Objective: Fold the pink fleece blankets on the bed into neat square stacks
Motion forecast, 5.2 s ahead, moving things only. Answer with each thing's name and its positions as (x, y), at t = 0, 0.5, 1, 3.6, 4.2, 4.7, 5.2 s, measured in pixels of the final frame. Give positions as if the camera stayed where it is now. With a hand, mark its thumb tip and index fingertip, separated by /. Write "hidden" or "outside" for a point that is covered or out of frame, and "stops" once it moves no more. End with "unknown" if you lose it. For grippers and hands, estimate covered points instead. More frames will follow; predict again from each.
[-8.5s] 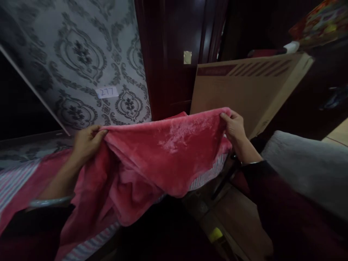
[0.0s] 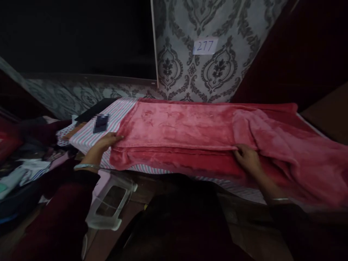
pink fleece blanket: (228, 134) (226, 132) (226, 129) (189, 130) (189, 132) (186, 126) (198, 126)
right hand: (235, 149)/(231, 147) (234, 154)/(229, 147) (233, 149)/(225, 142) (202, 104)/(204, 107) (198, 106)/(200, 109) unknown

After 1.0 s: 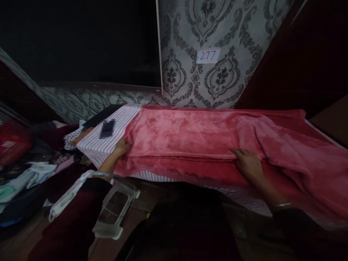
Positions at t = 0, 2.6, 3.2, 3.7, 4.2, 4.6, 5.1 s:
pink fleece blanket: (231, 136) (193, 136) (192, 138) (190, 132) (202, 132) (210, 134) (195, 132)
left hand: (132, 143)/(130, 144) (138, 110)/(137, 110) (140, 112)/(138, 112) (129, 132)/(126, 130) (123, 139)/(121, 139) (122, 139)/(119, 140) (119, 138)/(119, 141)
right hand: (239, 157)/(230, 149) (206, 110)/(208, 113) (202, 112)/(203, 115) unknown

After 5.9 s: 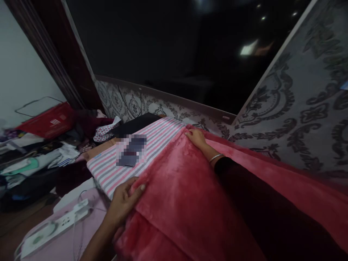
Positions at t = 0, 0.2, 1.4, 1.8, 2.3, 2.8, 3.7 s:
pink fleece blanket: (209, 207) (207, 206) (222, 217) (290, 260) hidden outside outside
left hand: (149, 183)/(148, 183) (150, 183)/(147, 186) (146, 182)/(141, 175) (149, 183)/(142, 172) (159, 181)/(146, 177) unknown

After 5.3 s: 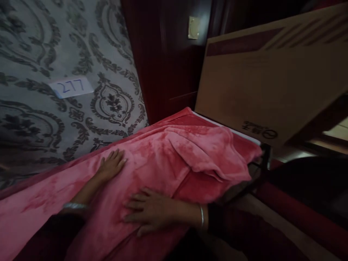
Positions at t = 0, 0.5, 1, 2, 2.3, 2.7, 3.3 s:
pink fleece blanket: (133, 178) (140, 171) (141, 171) (84, 225) (79, 232) (90, 213) (94, 218)
left hand: (124, 159)/(123, 151) (128, 173)/(130, 163) (127, 175)/(129, 164) unknown
right hand: (138, 232)/(123, 225) (229, 124)/(229, 121) (217, 121)/(217, 123) (216, 197)/(211, 181) (222, 204)/(218, 183) (234, 193)/(224, 180) (239, 207)/(228, 200)

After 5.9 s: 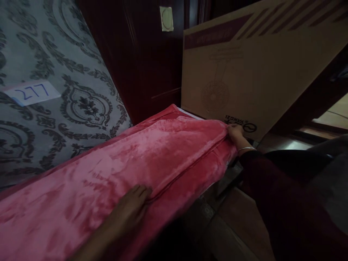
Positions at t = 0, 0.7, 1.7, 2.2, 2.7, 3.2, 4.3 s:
pink fleece blanket: (120, 178) (133, 165) (138, 162) (140, 157) (139, 161) (136, 162) (125, 170)
left hand: (140, 201)/(149, 192) (162, 165)/(163, 153) (162, 170)/(164, 153) (163, 174)/(164, 156) (163, 172)/(164, 154) (161, 166)/(163, 152) (167, 188)/(172, 173)

